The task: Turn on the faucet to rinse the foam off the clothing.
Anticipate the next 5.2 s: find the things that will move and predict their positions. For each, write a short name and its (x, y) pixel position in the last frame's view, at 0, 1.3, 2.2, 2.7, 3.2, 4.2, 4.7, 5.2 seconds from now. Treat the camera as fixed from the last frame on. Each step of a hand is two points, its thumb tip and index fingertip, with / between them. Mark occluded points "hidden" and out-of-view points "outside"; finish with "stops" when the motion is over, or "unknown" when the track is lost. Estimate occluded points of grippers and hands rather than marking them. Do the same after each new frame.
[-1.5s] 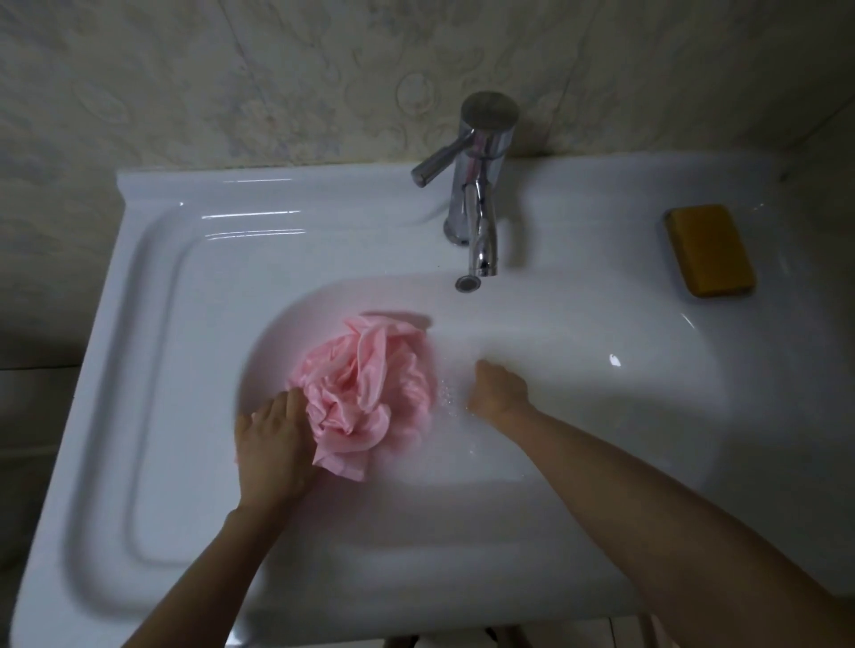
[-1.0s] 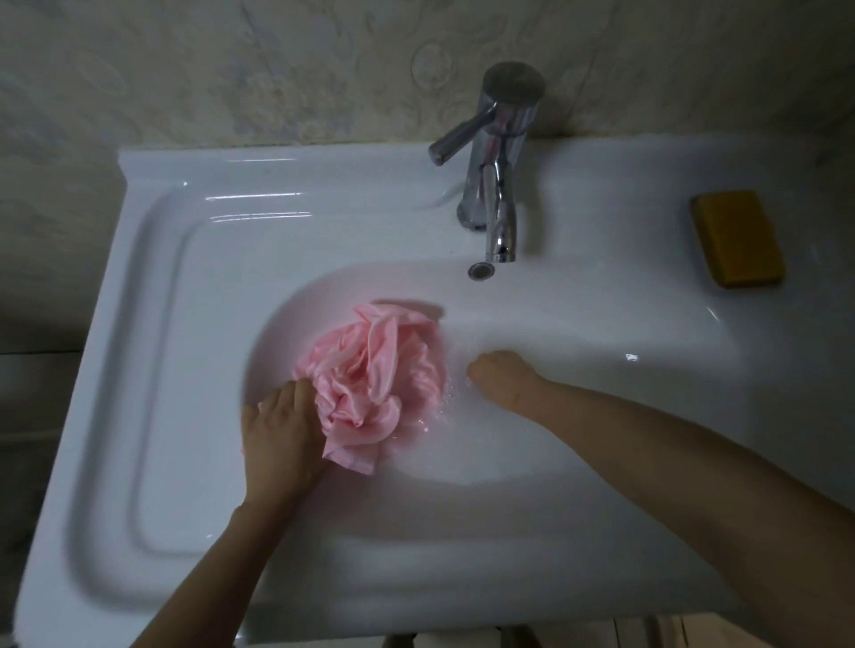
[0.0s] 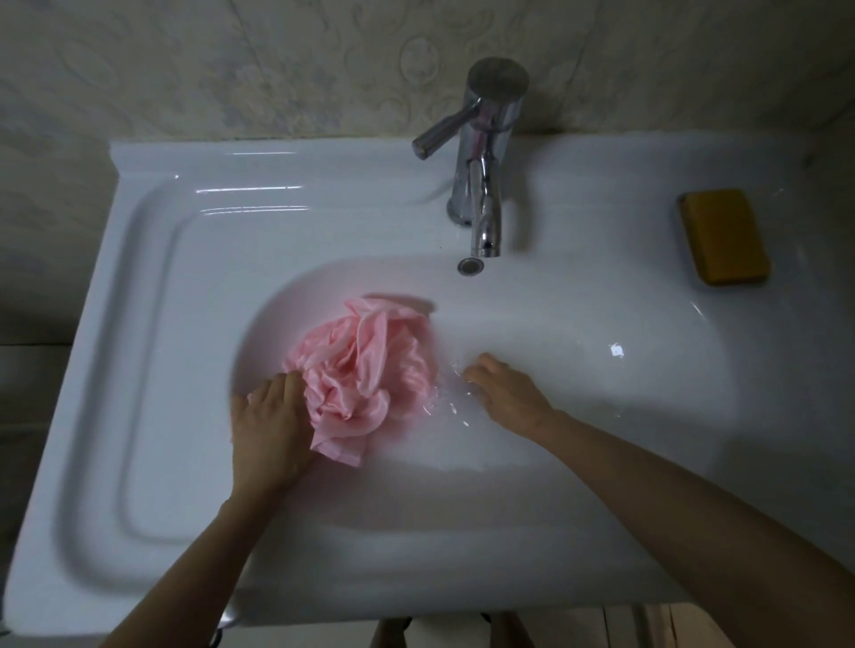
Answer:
pink garment: (358, 375) (361, 397) stops
chrome faucet lever handle: (444, 131) (444, 131) (444, 131) (444, 131) (444, 131) (444, 131) (446, 137) (455, 103)
left hand: (322, 423)/(298, 407) (338, 467)/(305, 425) (334, 459)/(303, 415) (333, 453)/(302, 411) (336, 456)/(303, 415) (341, 468)/(307, 424) stops
right hand: (487, 393)/(469, 383) (586, 475)/(601, 506) (479, 392)/(464, 369) (487, 397)/(472, 383) (501, 397)/(487, 378) (445, 150)/(465, 134) (419, 155)/(422, 141) (425, 119)/(419, 90)

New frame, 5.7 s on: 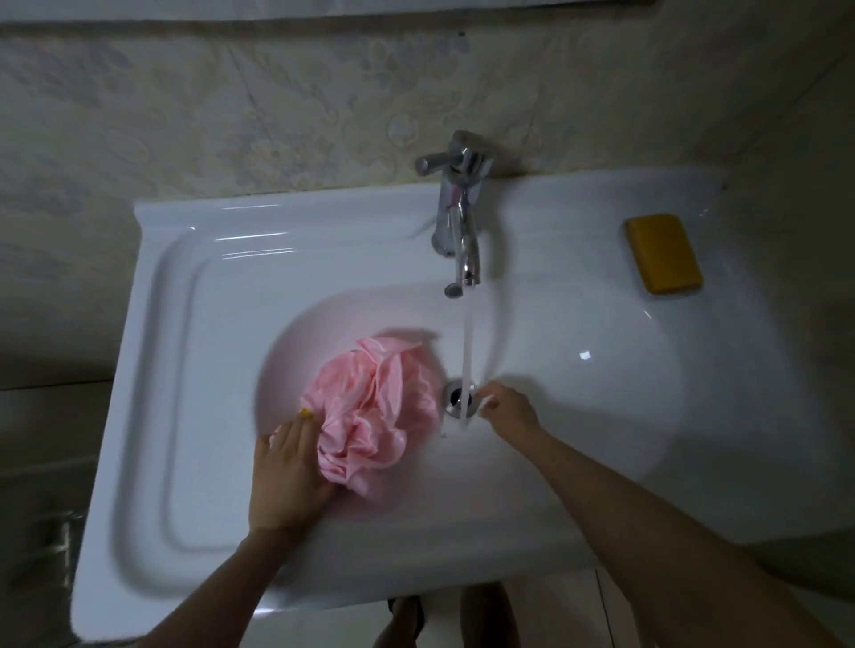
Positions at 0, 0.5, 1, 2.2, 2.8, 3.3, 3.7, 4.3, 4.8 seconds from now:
pink garment: (371, 413) (371, 414) (372, 412) (443, 458) (446, 446) (462, 400) (463, 429) (467, 428) (456, 415)
left hand: (353, 469)/(321, 436) (351, 466)/(319, 434) (355, 469)/(320, 438) (450, 456)/(424, 418) (461, 420)/(437, 390) (483, 446)/(447, 375) (445, 485)/(440, 440) (431, 374)/(427, 410) (452, 480)/(431, 414)
right hand: (481, 410)/(478, 407) (469, 391)/(475, 387) (483, 406)/(485, 401) (438, 428)/(466, 418) (459, 405)/(470, 409) (467, 438)/(468, 378) (478, 432)/(478, 428) (491, 379)/(499, 388) (453, 433)/(468, 395)

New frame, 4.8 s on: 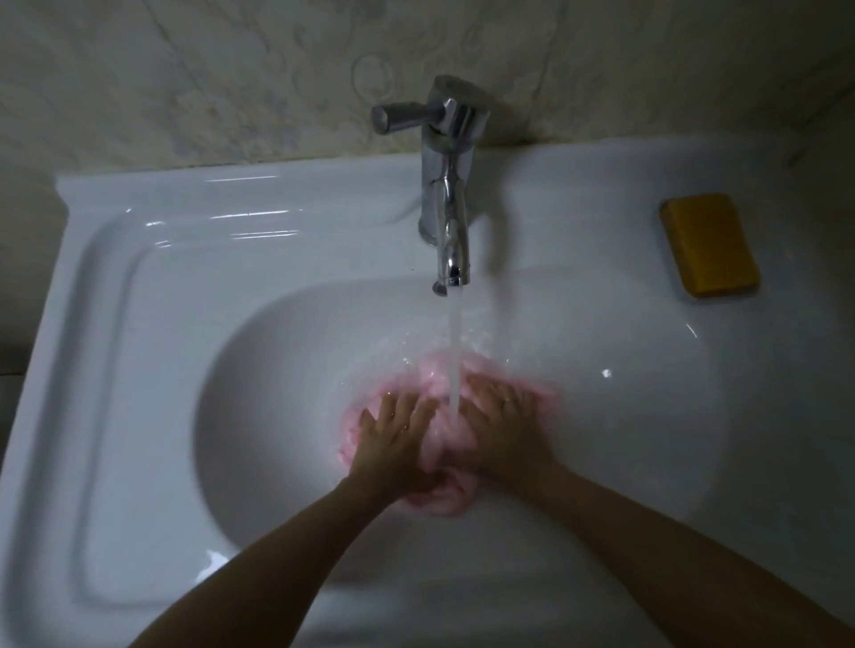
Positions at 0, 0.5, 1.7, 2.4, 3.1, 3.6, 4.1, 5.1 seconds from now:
pink garment: (445, 432) (448, 447) (431, 503) (426, 495) (429, 495) (450, 445) (451, 430) (450, 418)
left hand: (437, 509)/(418, 428) (439, 423)/(429, 385) (437, 547)/(433, 476) (429, 487)/(417, 462) (416, 494)/(411, 468) (436, 422)/(386, 353) (453, 477)/(428, 395) (428, 389)/(417, 382)
right hand: (440, 455)/(461, 408) (443, 411)/(448, 400) (427, 531)/(447, 476) (432, 472)/(431, 456) (429, 454)/(443, 473) (478, 406)/(514, 366) (445, 459)/(459, 388) (458, 379)/(463, 368)

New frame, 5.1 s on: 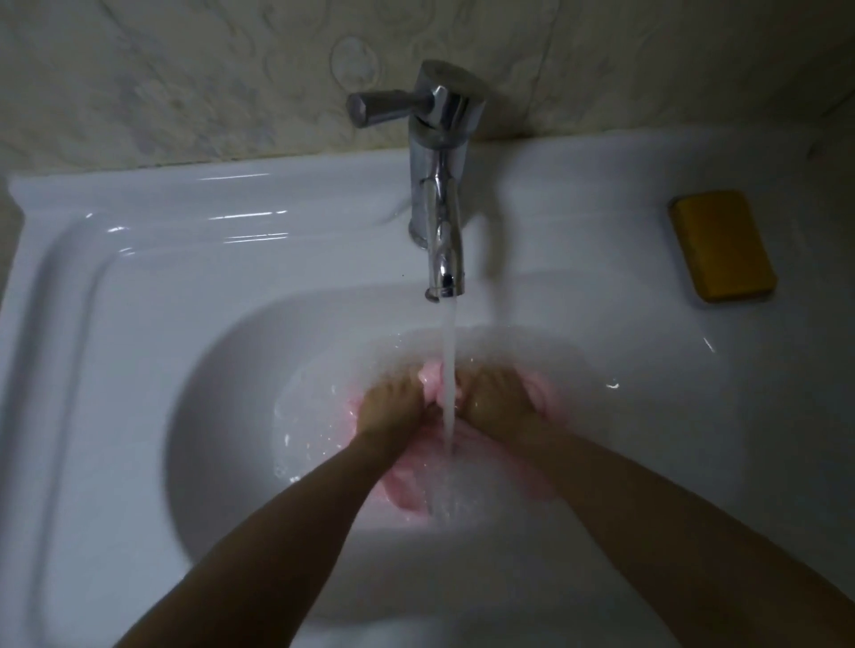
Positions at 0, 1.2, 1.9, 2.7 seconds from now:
pink garment: (445, 430) (433, 428) (429, 452) (446, 466)
left hand: (422, 399)/(410, 391) (423, 453)/(413, 403) (422, 437)/(366, 353) (462, 468)/(447, 431)
right hand: (453, 389)/(458, 377) (461, 396)/(454, 377) (493, 412)/(501, 346) (436, 427)/(454, 417)

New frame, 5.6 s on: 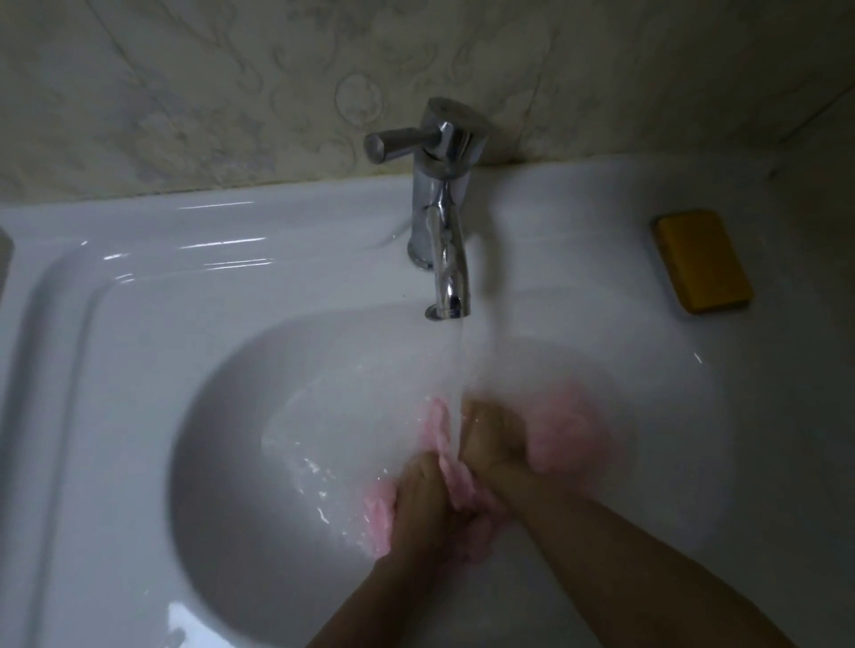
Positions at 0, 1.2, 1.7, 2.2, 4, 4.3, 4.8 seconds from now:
pink garment: (468, 474) (512, 461) (501, 456) (487, 449) (426, 416) (436, 455) (434, 454)
left hand: (488, 489)/(458, 490) (500, 510)/(463, 439) unknown
right hand: (461, 397)/(457, 412) (459, 432)/(466, 457) unknown

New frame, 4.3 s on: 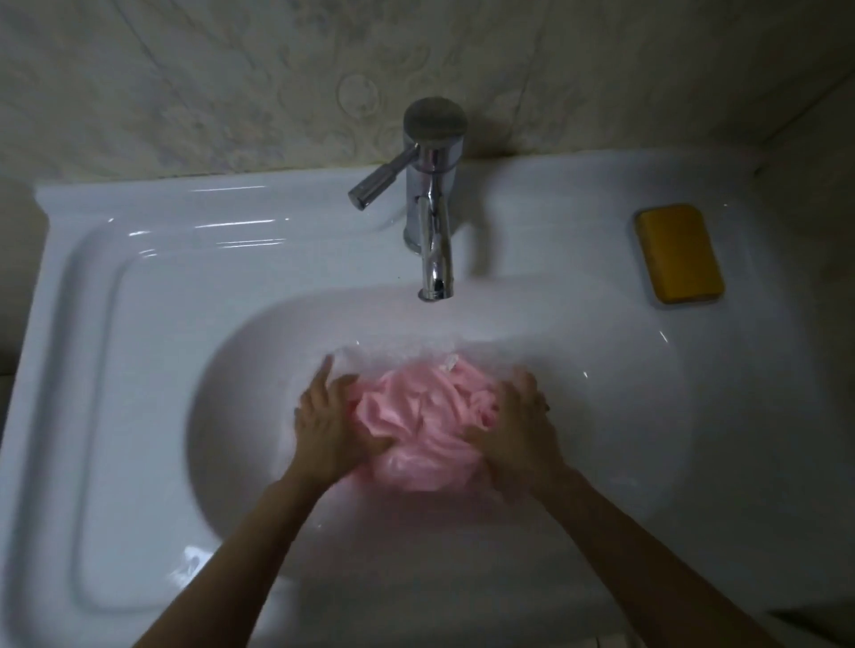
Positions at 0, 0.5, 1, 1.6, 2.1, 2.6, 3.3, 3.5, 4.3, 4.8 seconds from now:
pink garment: (425, 424) (425, 424) (429, 431) (434, 428) (430, 407) (426, 386) (435, 405) (437, 409) (443, 427) (431, 408)
left hand: (405, 429)/(354, 375) (408, 450)/(408, 409) (433, 401)/(428, 374) (463, 490)/(424, 405) unknown
right hand: (452, 425)/(483, 381) (421, 425)/(434, 394) (430, 367)/(441, 385) (422, 434)/(428, 374) unknown

